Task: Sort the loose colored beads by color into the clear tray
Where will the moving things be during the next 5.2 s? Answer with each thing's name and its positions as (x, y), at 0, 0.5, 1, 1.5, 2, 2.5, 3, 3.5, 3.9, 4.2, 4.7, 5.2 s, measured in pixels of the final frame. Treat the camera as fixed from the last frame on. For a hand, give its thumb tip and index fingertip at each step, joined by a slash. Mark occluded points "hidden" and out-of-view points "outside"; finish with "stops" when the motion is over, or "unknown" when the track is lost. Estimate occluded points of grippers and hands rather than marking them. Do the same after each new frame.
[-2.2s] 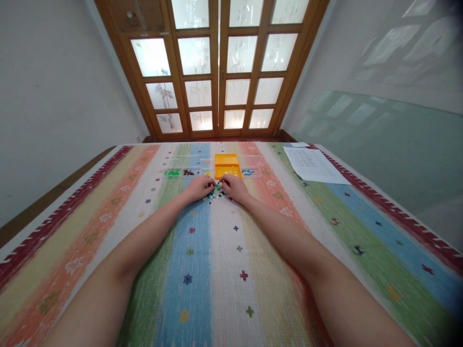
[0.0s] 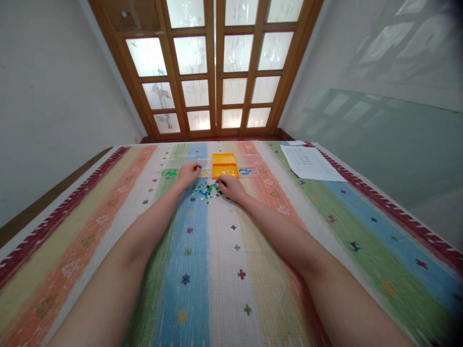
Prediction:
green bead: hidden hidden (194, 184) (176, 171) (164, 169) hidden hidden hidden hidden hidden hidden hidden
green bead: hidden hidden hidden hidden hidden hidden hidden (194, 186) (177, 171) (168, 167) hidden hidden
left hand: (200, 170)/(201, 169) (195, 185)/(198, 185) (193, 186)/(195, 186) (176, 172)/(177, 172) (164, 172)/(165, 168) (189, 185)/(191, 184) (193, 193)/(196, 191) (195, 189)/(196, 189) (178, 173)/(178, 171) (170, 171)/(169, 166) (181, 177)/(185, 173) (191, 183)/(195, 182)
right hand: (220, 184)/(216, 184) (219, 184)/(215, 184) (220, 184)/(216, 184) (220, 185)/(216, 185) (220, 185)/(216, 185) (220, 185)/(216, 185) (220, 185)/(216, 185) (220, 185)/(216, 185) (220, 185)/(216, 185) (220, 185)/(216, 185) (221, 186)/(215, 187) (225, 191)/(224, 192)

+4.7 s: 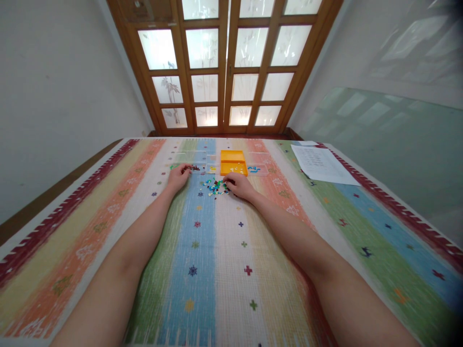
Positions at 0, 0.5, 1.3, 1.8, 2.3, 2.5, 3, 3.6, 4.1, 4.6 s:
blue bead: hidden (232, 183) (251, 163) (255, 165) hidden hidden hidden hidden hidden hidden
white bead: hidden hidden hidden hidden hidden hidden (223, 187) (239, 168) (239, 167) hidden
left hand: (189, 171)/(193, 168) (199, 178)/(203, 177) (220, 198)/(224, 183) (215, 186)/(217, 180) (206, 179)/(209, 179) stops
right hand: (228, 183)/(223, 183) (233, 188)/(231, 189) (252, 165)/(250, 165) (257, 166)/(255, 167) (237, 176)/(234, 177) (226, 191)/(225, 192) (225, 188)/(224, 190) (241, 170)/(237, 170) (242, 168)/(237, 167) (243, 168)/(239, 165)

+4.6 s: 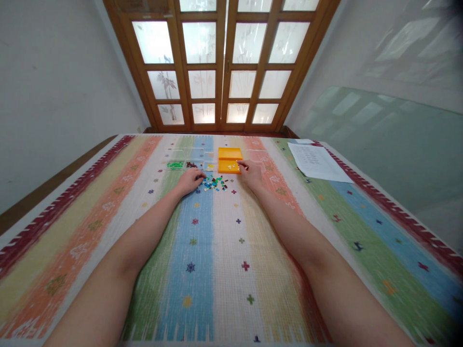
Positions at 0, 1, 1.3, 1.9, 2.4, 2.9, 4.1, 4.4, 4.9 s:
green bead: hidden hidden hidden hidden hidden hidden (208, 175) (181, 163) (176, 161)
left hand: (203, 179)/(206, 179) (204, 184)/(207, 184) (203, 178)/(205, 177) (187, 165)/(187, 163) (185, 168)/(187, 166) (200, 173)/(203, 173) (208, 176)/(208, 177) (183, 163)/(183, 164) (179, 163)/(179, 164)
right hand: (241, 165)/(236, 163) (240, 166)/(236, 165) (239, 167)/(235, 167) (233, 171)/(229, 171) (224, 179)/(220, 179) stops

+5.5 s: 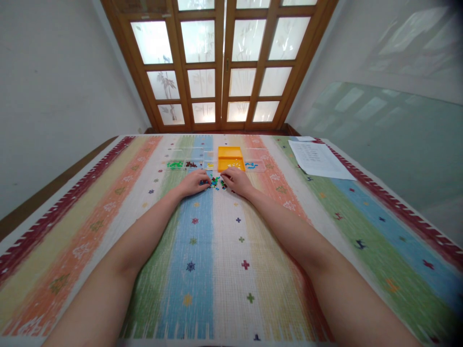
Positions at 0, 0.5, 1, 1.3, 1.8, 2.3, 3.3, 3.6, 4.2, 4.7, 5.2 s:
dark red bead: hidden hidden hidden hidden hidden hidden hidden (212, 177) (203, 178) (200, 170) (190, 163)
left hand: (210, 185)/(211, 186) (210, 188)/(211, 188) (210, 188)/(212, 187) (210, 187)/(213, 188) (210, 184)/(211, 185) (208, 179)/(209, 181) (215, 188)/(216, 189) (211, 180)/(212, 181) (205, 181)/(204, 181) (203, 171)/(201, 171) (188, 164)/(189, 161)
right hand: (222, 176)/(220, 178) (222, 176)/(221, 178) (222, 176)/(220, 178) (222, 177)/(220, 178) (220, 191)/(221, 182) (216, 184)/(221, 178) (224, 183)/(228, 182) (227, 175)/(228, 178) (224, 178)/(219, 178) stops

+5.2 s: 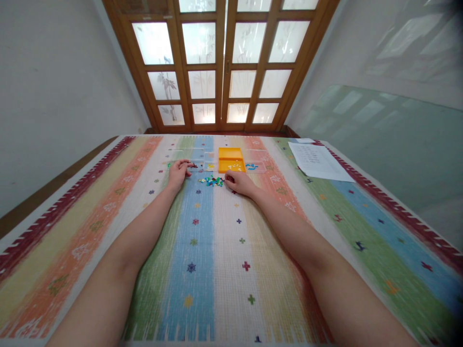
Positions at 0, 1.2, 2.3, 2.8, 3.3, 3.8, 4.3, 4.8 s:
white bead: hidden hidden (224, 177) (231, 169) (234, 165) hidden hidden hidden
blue bead: hidden hidden hidden hidden hidden hidden (221, 178) (234, 169)
left hand: (189, 164)/(189, 162) (198, 173)/(202, 171) (199, 174)/(203, 172) (199, 174)/(203, 173) (201, 176)/(205, 175) stops
right hand: (227, 182)/(227, 183) (232, 179)/(228, 180) (228, 180)/(224, 180) (231, 172)/(230, 172) (236, 170)/(232, 167) (225, 185)/(218, 184) (224, 182)/(220, 182) (235, 170)/(234, 171)

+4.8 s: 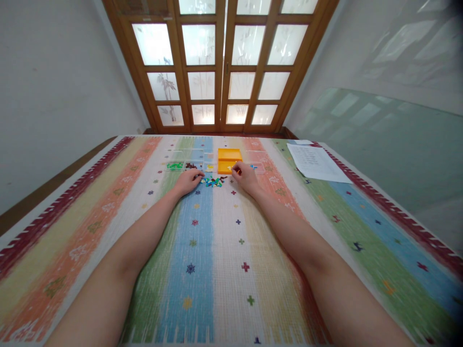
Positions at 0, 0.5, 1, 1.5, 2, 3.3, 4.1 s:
blue bead: (233, 170) (251, 162) hidden hidden hidden hidden hidden
green bead: hidden hidden hidden hidden hidden (209, 180) (174, 163)
left hand: (201, 177)/(205, 177) (201, 177)/(205, 177) (207, 185)/(209, 186) (205, 187)/(207, 186) (208, 183)/(208, 185) (207, 185)/(208, 185) (174, 164)/(174, 163)
right hand: (234, 171)/(233, 172) (253, 164)/(251, 162) (243, 167)/(240, 165) (240, 169)/(237, 167) (239, 170)/(235, 169) (237, 170)/(234, 170) (235, 172)/(232, 172)

